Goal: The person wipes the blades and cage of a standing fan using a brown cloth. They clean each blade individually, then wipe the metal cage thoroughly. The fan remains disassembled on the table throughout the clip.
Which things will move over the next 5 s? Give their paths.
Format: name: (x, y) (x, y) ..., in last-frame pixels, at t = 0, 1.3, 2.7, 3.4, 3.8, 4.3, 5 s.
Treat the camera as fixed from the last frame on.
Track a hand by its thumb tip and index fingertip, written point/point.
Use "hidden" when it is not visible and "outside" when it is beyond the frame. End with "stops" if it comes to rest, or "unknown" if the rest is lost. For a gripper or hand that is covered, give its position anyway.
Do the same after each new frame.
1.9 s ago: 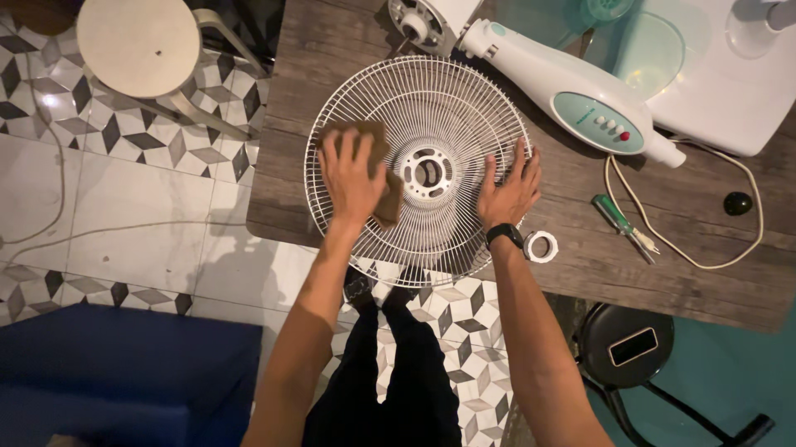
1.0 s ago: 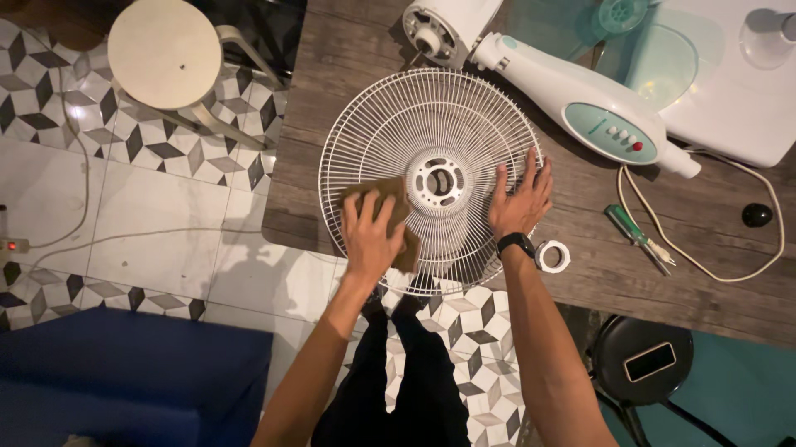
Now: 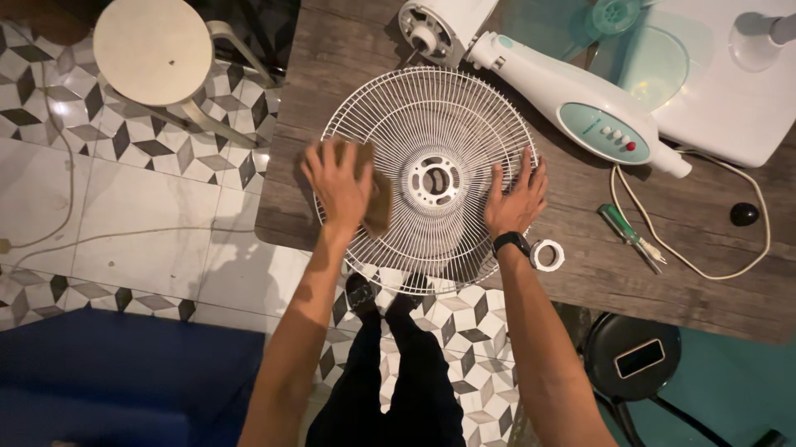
brown cloth: (362, 184) (364, 196) (401, 215) (409, 228) (401, 224) (465, 237) (422, 224)
left hand: (371, 164)/(355, 145) (371, 182)/(357, 160) (413, 221)/(405, 198) (385, 186)/(378, 155) (367, 164)/(361, 132) (377, 175)/(365, 135) (388, 181)/(362, 139)
right hand: (497, 166)/(528, 148) (497, 168)/(528, 150) (498, 166)/(529, 149) (496, 167)/(528, 149) (387, 246)/(403, 184) (441, 238)/(477, 214) (419, 253)/(430, 217)

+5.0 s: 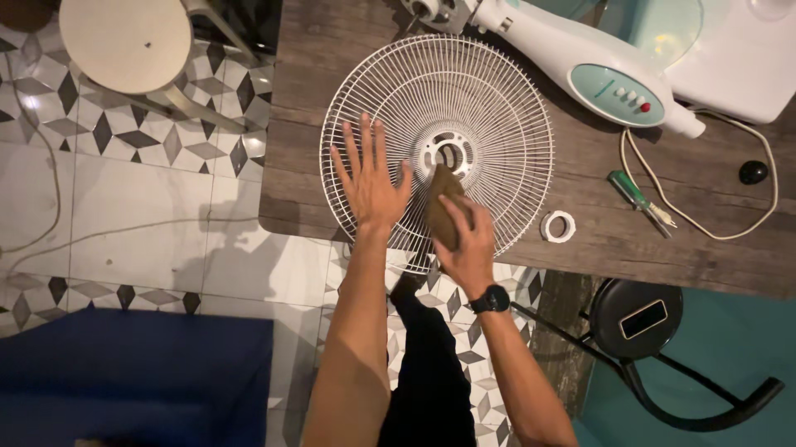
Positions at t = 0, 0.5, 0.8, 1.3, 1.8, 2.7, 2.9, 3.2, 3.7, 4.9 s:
brown cloth: (444, 205) (455, 211) (462, 198) (476, 188) (470, 203) (491, 193) (447, 218) (504, 186) (510, 188) (453, 205)
right hand: (440, 235)/(451, 197) (452, 238)/(464, 196) (448, 230)/(467, 190) (459, 205)/(479, 172) (459, 225)/(472, 194) (474, 201)/(496, 173) (447, 240)/(450, 207) (483, 190)/(511, 165) (493, 191)/(517, 166) (447, 234)/(458, 201)

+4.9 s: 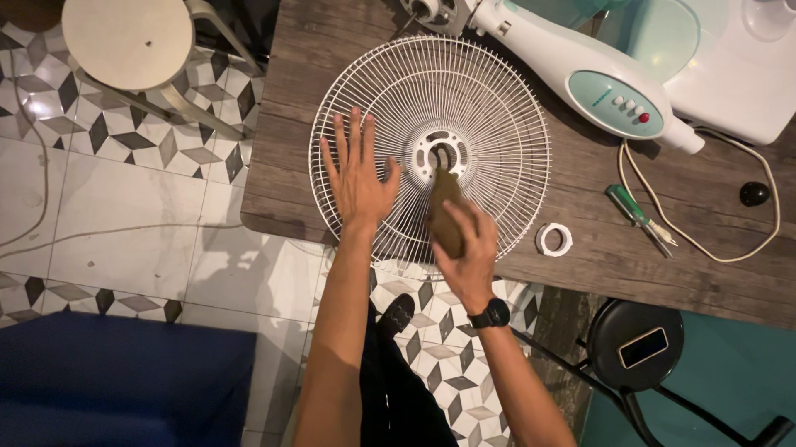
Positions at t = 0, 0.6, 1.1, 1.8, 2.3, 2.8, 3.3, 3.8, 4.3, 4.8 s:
brown cloth: (446, 211) (446, 216) (462, 206) (539, 195) (521, 191) (490, 187) (482, 191) (516, 192) (537, 193) (555, 197)
right hand: (439, 243)/(451, 207) (438, 239)/(452, 204) (453, 232)/(469, 195) (522, 193)/(555, 172) (505, 201)/(535, 171) (479, 208)/(503, 175) (466, 214)/(497, 183) (493, 209)/(530, 182) (515, 199)/(557, 181) (533, 194)/(577, 182)

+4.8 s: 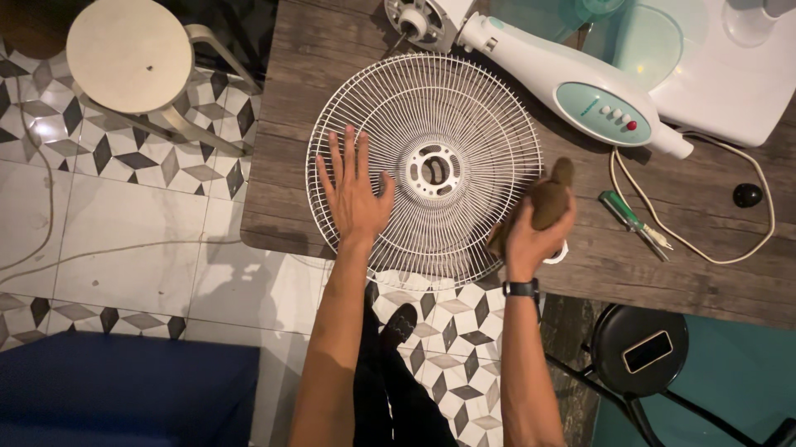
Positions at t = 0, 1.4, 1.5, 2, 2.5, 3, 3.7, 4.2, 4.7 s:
brown cloth: (546, 201) (494, 191) (520, 192) (508, 184) (499, 179) (518, 172) (494, 173) (492, 167) (512, 163)
left hand: (383, 176)/(360, 131) (384, 178)/(369, 132) (387, 178)/(381, 133) (420, 175)/(391, 137) (461, 200)/(413, 132) (465, 207)/(416, 132) stops
right hand: (524, 199)/(567, 186) (482, 215)/(509, 184) (503, 205)/(537, 180) (493, 206)/(524, 176) (482, 200)/(517, 174) (498, 190)/(534, 167) (485, 201)/(508, 167) (487, 197)/(508, 161) (494, 190)/(524, 159)

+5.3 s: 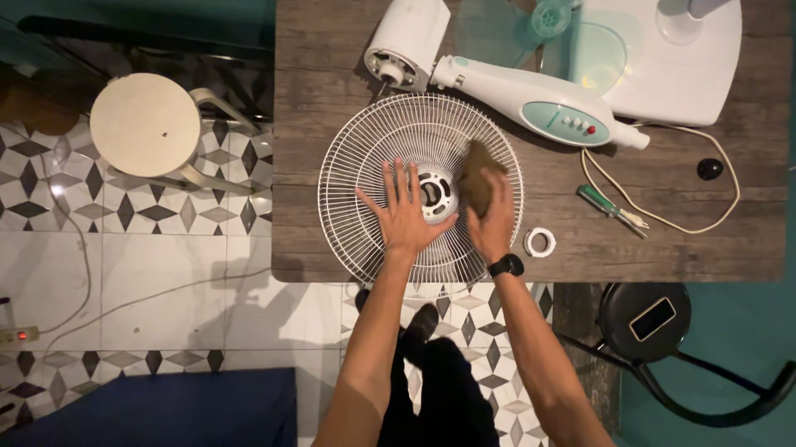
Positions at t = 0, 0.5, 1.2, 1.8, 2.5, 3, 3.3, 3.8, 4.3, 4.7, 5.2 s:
brown cloth: (478, 178) (502, 166) (482, 169) (502, 154) (494, 153) (483, 153) (501, 147) (494, 145) (470, 156) (474, 154) (475, 149)
right hand: (474, 211)/(490, 175) (486, 190)/(514, 165) (481, 196)/(496, 160) (490, 171)/(514, 143) (479, 177)/(505, 148) (475, 181)/(495, 148) (494, 159)/(518, 131) (479, 169)/(502, 136) (466, 183)/(484, 149) (466, 179)/(487, 147) (476, 173)/(494, 139)

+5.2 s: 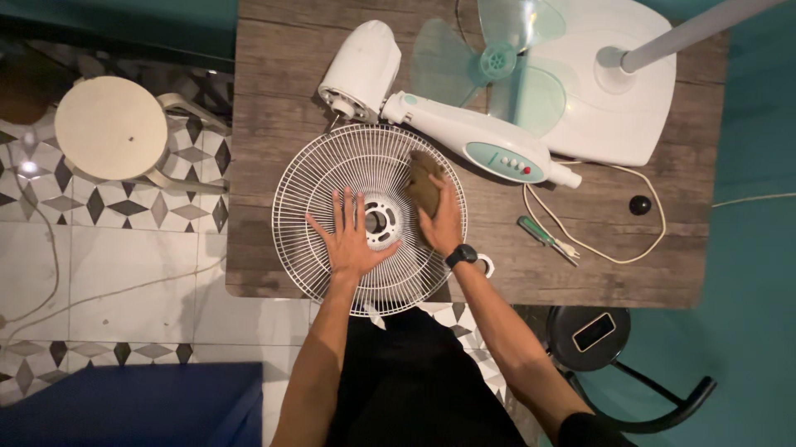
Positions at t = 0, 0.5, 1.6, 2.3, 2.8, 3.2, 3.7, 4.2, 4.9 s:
brown cloth: (424, 183) (437, 174) (409, 188) (423, 157) (412, 172) (380, 204) (387, 215) (347, 153) (372, 160)
white wire fan cage: (371, 220) (371, 226) (374, 224) (376, 225) (378, 228) (380, 234) (383, 230) (383, 223) (382, 218)
left hand: (402, 245)/(356, 194) (405, 249)/(358, 195) (403, 251)/(357, 199) (372, 235)/(347, 199) (364, 233)/(338, 203) (361, 236)/(334, 208) (420, 243)/(407, 206) (366, 164)/(341, 130) (397, 184)/(387, 154)
right hand: (425, 204)/(441, 174) (435, 194)/(452, 163) (416, 212)/(421, 180) (419, 184)/(428, 151) (412, 200)/(415, 166) (394, 232)/(389, 192) (437, 200)/(450, 182) stops

